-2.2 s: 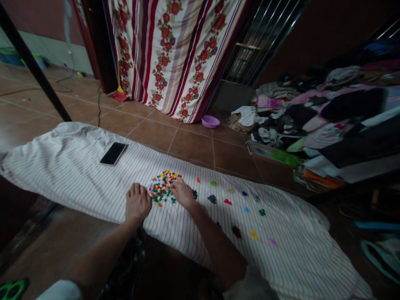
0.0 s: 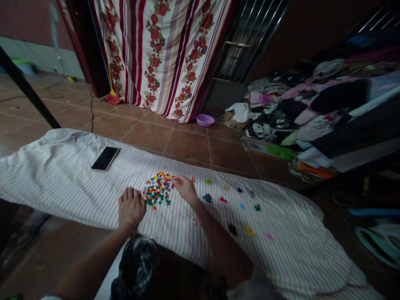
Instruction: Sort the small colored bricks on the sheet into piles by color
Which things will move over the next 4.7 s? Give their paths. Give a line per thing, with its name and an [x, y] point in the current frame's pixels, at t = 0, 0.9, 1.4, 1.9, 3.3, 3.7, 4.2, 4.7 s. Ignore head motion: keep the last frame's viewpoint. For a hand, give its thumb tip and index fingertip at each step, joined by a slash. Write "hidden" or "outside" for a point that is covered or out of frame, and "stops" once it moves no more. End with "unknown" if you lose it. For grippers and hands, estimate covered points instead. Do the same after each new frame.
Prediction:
small orange brick: [176, 181] [194, 179] [194, 179] hidden hidden hidden hidden hidden
right hand: [175, 181]/[172, 180] [198, 180]/[194, 179] [198, 179]/[193, 178] [183, 184]/[179, 182] [166, 200]/[162, 192] [169, 199]/[164, 192] [169, 193]/[164, 188] [168, 191]/[164, 188]

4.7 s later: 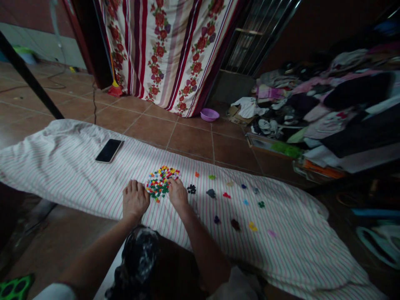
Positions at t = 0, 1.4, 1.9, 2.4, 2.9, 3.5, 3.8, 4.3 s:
small orange brick: [170, 181] [198, 175] [201, 174] [198, 173] [198, 174] hidden hidden hidden
right hand: [171, 185]/[167, 182] [197, 176]/[194, 173] [202, 174]/[198, 172] [201, 173]/[197, 171] [202, 174]/[197, 172] [186, 173]/[181, 172] [180, 174]/[176, 174] [179, 174]/[176, 173]

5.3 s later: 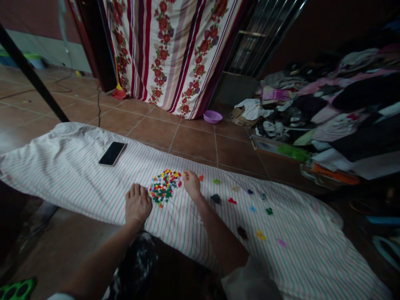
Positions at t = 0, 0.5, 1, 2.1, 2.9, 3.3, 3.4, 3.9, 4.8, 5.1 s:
bunch of small yellow bricks: [185, 174] [185, 177] [185, 178] [182, 186] [179, 190] stops
right hand: [185, 176]/[182, 173] [183, 177]/[180, 175] [182, 179]/[180, 176] [179, 185]/[176, 182] [178, 190]/[175, 186] [178, 190]/[174, 186] stops

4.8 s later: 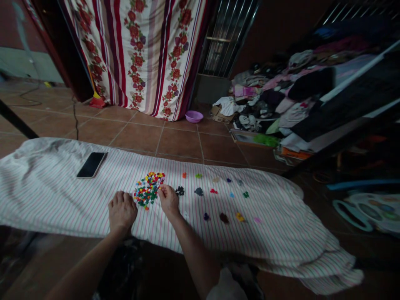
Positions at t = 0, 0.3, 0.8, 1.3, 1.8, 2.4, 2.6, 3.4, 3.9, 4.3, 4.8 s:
bunch of small yellow bricks: [162, 192] [162, 192] [162, 191] [162, 192] [164, 192] [180, 194] [194, 192] [250, 219] [244, 218] [242, 218] [240, 219]
right hand: [160, 190]/[159, 188] [160, 191]/[159, 188] [160, 191]/[160, 188] [159, 191]/[159, 188] [161, 193]/[161, 191] [180, 195]/[177, 193] [194, 192]/[191, 189] [251, 216]/[247, 213] [245, 217]/[239, 216] [245, 218]/[238, 216] [238, 218]/[236, 212]

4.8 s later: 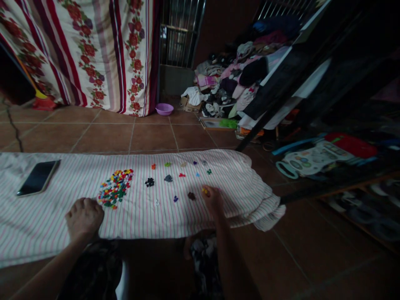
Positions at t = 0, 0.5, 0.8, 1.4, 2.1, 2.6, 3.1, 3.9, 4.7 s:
small yellow brick: hidden hidden hidden hidden hidden [130, 168] [133, 168] [187, 169] [212, 183]
right hand: [203, 192]/[203, 187] [204, 192]/[203, 189] [204, 189]/[205, 187] [166, 178]/[162, 176] [132, 170]/[129, 171] [131, 168]/[130, 169] [133, 170]/[131, 169] [187, 170]/[185, 168] [213, 186]/[208, 183]

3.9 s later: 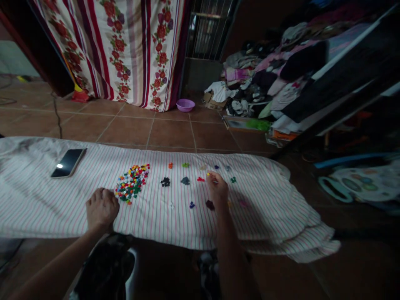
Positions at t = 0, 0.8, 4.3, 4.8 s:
small yellow brick: [208, 175] [236, 195] [226, 199] hidden
right hand: [208, 176]/[206, 173] [237, 199]/[231, 194] [226, 205]/[224, 198] [226, 191]/[223, 186]

